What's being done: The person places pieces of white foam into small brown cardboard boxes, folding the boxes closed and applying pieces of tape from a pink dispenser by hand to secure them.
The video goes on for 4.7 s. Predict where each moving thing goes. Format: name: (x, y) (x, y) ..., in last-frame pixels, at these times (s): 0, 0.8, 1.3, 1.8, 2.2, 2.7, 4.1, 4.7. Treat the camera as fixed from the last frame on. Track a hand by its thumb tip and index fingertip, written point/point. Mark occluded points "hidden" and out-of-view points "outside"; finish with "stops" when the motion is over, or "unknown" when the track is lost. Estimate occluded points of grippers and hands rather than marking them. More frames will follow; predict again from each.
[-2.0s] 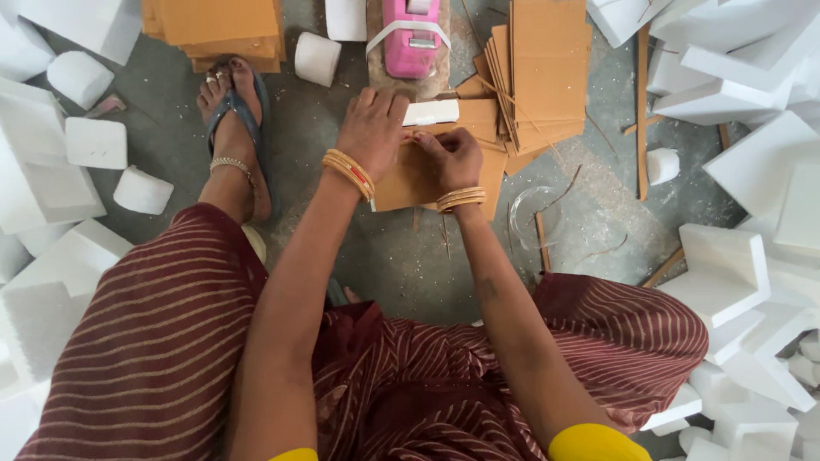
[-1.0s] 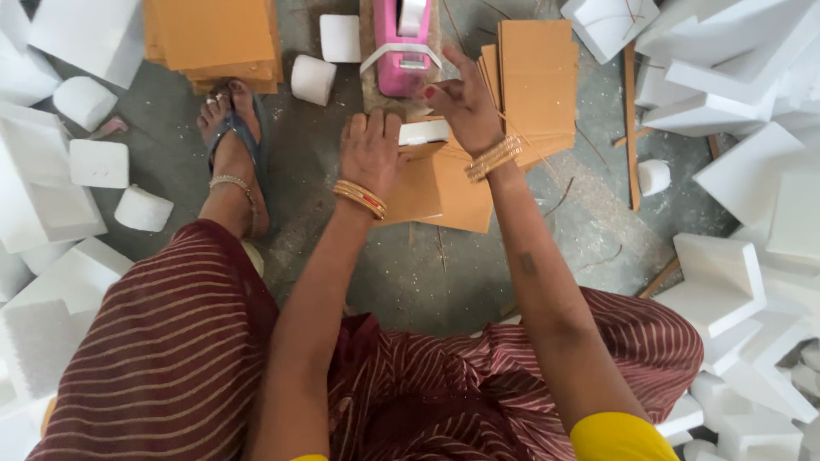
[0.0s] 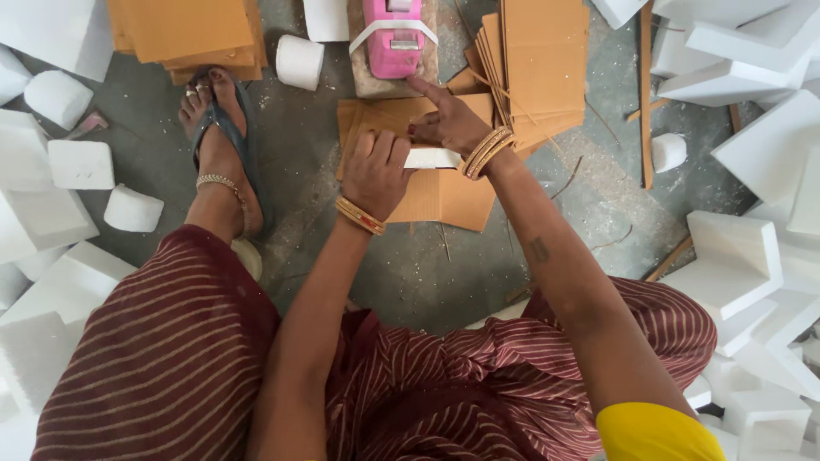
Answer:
white foam corner piece with cardboard lining: (416, 169) (417, 169) (349, 135) (394, 159) (398, 165) (407, 156) (408, 152) (408, 162)
left hand: (418, 163)/(405, 150) (416, 170)/(401, 147) (324, 146)/(301, 143) (421, 207)/(403, 208) (394, 145)/(389, 98) (401, 142)/(391, 121) (411, 149)/(390, 106) (395, 145)/(388, 118)
right hand: (412, 133)/(409, 81) (452, 120)/(443, 123) (390, 189)/(416, 150) (428, 151)/(412, 108) (411, 147)/(397, 111) (412, 10)/(420, 33) (409, 143)/(438, 114) (409, 84)/(428, 26)

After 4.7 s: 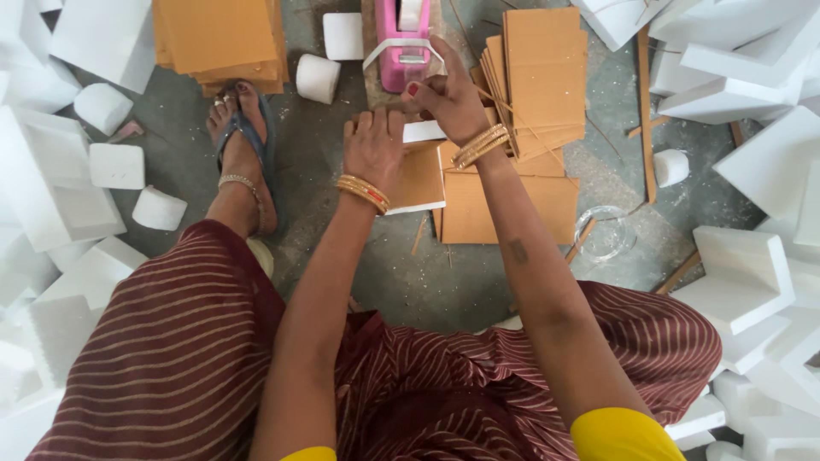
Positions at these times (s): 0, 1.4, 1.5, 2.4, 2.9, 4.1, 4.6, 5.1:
white foam corner piece with cardboard lining: (414, 164) (406, 178) (394, 169) (408, 153) (409, 142) (415, 147) (413, 147) (418, 170)
left hand: (402, 148)/(396, 122) (391, 165)/(379, 150) (379, 163)/(352, 147) (392, 153)/(382, 118) (394, 142)/(379, 103) (394, 154)/(389, 116) (398, 153)/(392, 119) (406, 177)/(412, 156)
right hand: (415, 92)/(433, 40) (432, 129)/(432, 124) (421, 146)/(426, 132) (418, 125)/(414, 109) (421, 99)/(424, 105) (446, 109)/(455, 62) (410, 91)/(427, 28) (419, 150)/(443, 91)

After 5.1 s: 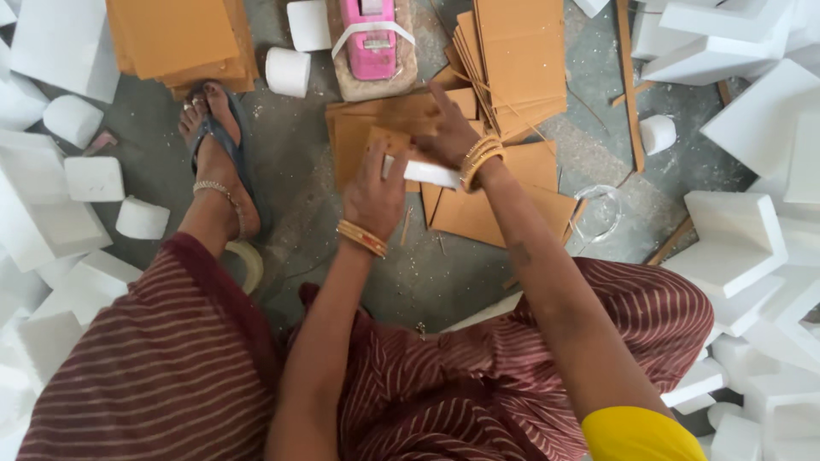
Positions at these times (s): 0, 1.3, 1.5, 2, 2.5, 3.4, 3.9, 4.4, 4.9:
white foam corner piece with cardboard lining: (413, 164) (405, 129) (396, 127) (430, 157) (444, 168) hidden hidden hidden hidden
left hand: (400, 172)/(404, 150) (380, 132)/(374, 97) (373, 131)/(357, 101) (387, 152)/(387, 131) (405, 189)/(407, 162) (391, 165)/(385, 152) (382, 165)/(371, 153) (388, 179)/(350, 136) (358, 165)/(331, 145)
right hand: (413, 143)/(433, 81) (397, 145)/(444, 83) (415, 140)/(456, 76) (491, 263)/(535, 154) (518, 252)/(554, 171) unknown

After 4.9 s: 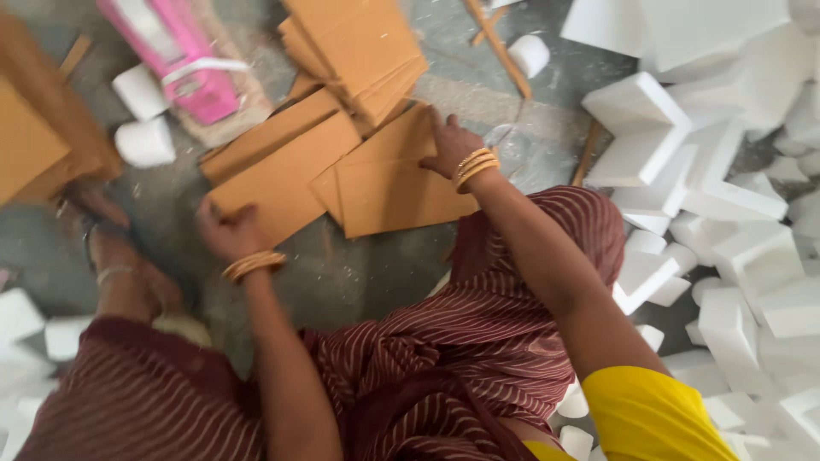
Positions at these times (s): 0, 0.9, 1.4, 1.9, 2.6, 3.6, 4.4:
white L-shaped foam piece: (638, 128) (604, 89) (256, 184) (268, 191) (253, 181) (253, 180) (284, 176)
long brown cardboard strip: (284, 177) (264, 189) (226, 235) (255, 143) (275, 135) (227, 166) (248, 140)
left hand: (253, 205)/(218, 199) (205, 224)/(193, 223) (210, 227)/(211, 227) (250, 205)/(222, 193) (242, 217)/(208, 194) (267, 214)/(242, 209) (274, 169)/(237, 152)
right hand: (421, 163)/(436, 102) (637, 62)/(658, 46) (323, 169)/(327, 161) (323, 194)/(334, 178) (345, 131)/(364, 42) (308, 199)/(304, 164) (328, 189)/(334, 161)

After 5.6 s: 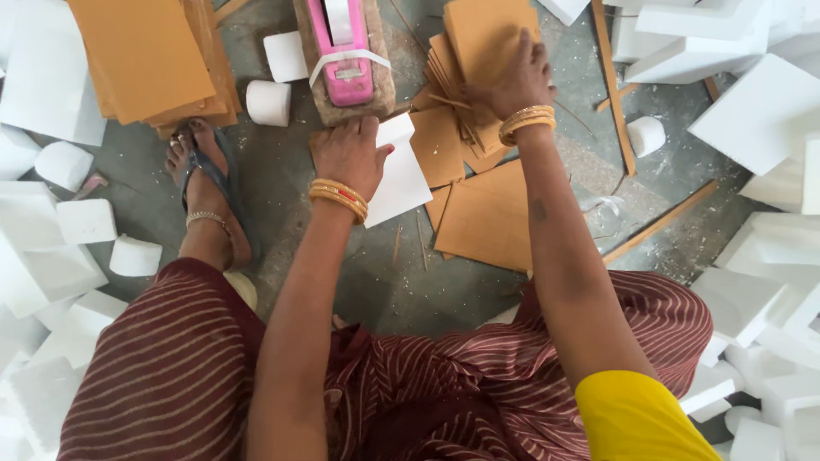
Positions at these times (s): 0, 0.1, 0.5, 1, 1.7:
bunch of small brown cardboard sheets: (491, 41) (498, 46) (413, 177) (425, 197) (523, 164)
left hand: (390, 150)/(372, 130) (391, 151)/(373, 129) (400, 154)/(387, 118) stops
right hand: (463, 93)/(531, 25) (465, 97)/(536, 29) (403, 238)/(445, 159) (443, 210)/(460, 174) (508, 199)/(566, 139)

